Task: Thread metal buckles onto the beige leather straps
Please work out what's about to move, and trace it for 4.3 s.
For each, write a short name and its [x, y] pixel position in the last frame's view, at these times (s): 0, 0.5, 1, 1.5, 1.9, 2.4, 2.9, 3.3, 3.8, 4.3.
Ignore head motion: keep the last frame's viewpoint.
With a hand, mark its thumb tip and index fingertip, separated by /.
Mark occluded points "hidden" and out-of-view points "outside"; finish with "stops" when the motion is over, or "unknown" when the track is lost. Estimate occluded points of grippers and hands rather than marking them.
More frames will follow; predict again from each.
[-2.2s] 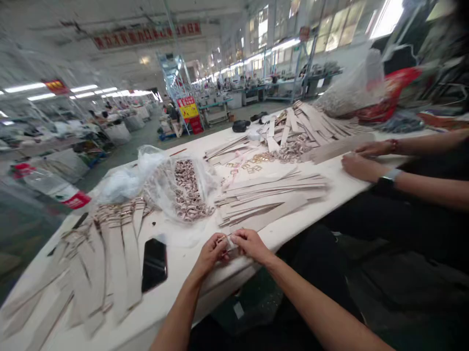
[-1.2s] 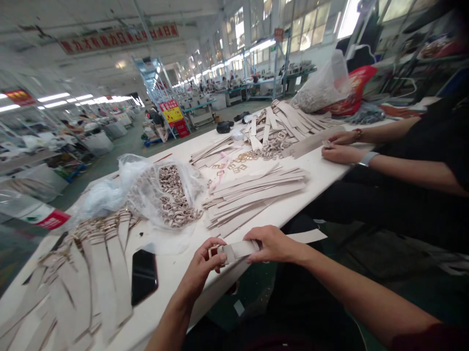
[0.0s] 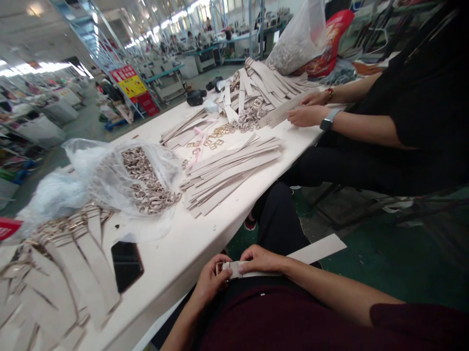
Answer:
left hand: [233, 269]/[231, 264] [235, 267]/[233, 267] [232, 267]/[228, 265] [231, 268]/[227, 268] [231, 260]/[228, 259] [239, 278]/[240, 259] [231, 281]/[236, 267] [223, 270]/[216, 271] [233, 291]/[232, 267] [226, 268]/[218, 270]
right hand: [239, 272]/[244, 273] [239, 269]/[244, 273] [240, 267]/[243, 274] [241, 270]/[242, 273] [234, 263]/[241, 265] [236, 265]/[242, 265] [236, 268]/[241, 271] [237, 274]/[238, 269] [238, 277]/[234, 275] [238, 270]/[240, 271]

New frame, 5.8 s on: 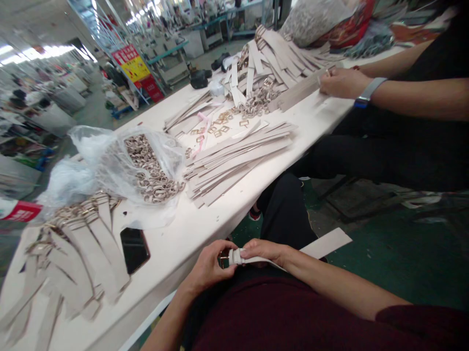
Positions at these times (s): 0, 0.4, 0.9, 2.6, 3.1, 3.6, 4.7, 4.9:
beige leather strap with buckle: [289, 259] [290, 257] [250, 251] hidden hidden hidden hidden hidden
beige leather strap: hidden hidden hidden [247, 166] [247, 168] [243, 164] [258, 234] [258, 240]
left hand: [232, 267]/[237, 251] [234, 271]/[237, 266] [213, 265]/[210, 244] [214, 194]/[217, 189] [211, 196]/[212, 191] [205, 191]/[207, 189] [208, 216]/[215, 206] [210, 214]/[213, 216]
right hand: [241, 255]/[245, 263] [239, 276]/[247, 274] [236, 247]/[243, 255] unknown

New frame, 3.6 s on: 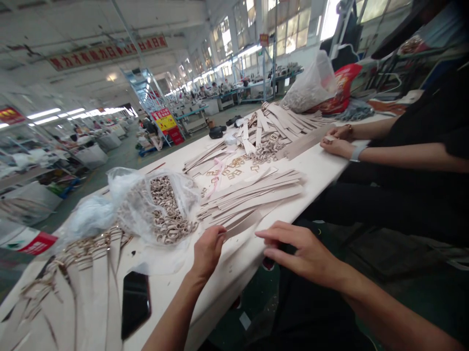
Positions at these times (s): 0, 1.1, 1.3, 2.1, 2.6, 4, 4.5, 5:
beige leather strap: [260, 210] [283, 295] [284, 304] [272, 287] [269, 272] [257, 233] [239, 209] [240, 204]
small beige leather loop: hidden hidden hidden [170, 238] [202, 237] hidden hidden hidden
left hand: [223, 236]/[225, 233] [227, 267]/[233, 254] [228, 263]/[231, 265] [172, 238]/[172, 237] [199, 238]/[201, 230] [235, 221]/[237, 221] [231, 173]/[231, 171] [229, 172]/[228, 168]
right hand: [266, 249]/[255, 234] [234, 269]/[236, 276] [231, 276]/[236, 282] [234, 257]/[235, 266] [222, 246]/[225, 255] [241, 216]/[234, 214] [248, 210]/[238, 213] [252, 206]/[241, 210]

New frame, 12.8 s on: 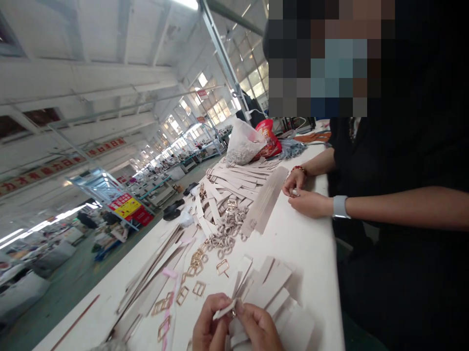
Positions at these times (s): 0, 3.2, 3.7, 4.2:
beige leather strap: [239, 300] [223, 300] [219, 292] [215, 285]
gold metal buckle: [232, 309] [171, 345] [185, 313] [195, 290]
small beige leather loop: hidden [216, 249] [212, 247] [196, 260]
left hand: [227, 313]/[228, 309] [185, 336]/[187, 332] unknown
right hand: [238, 306]/[231, 325] [218, 256]/[220, 256] [213, 252]/[213, 251] [198, 267]/[197, 266]

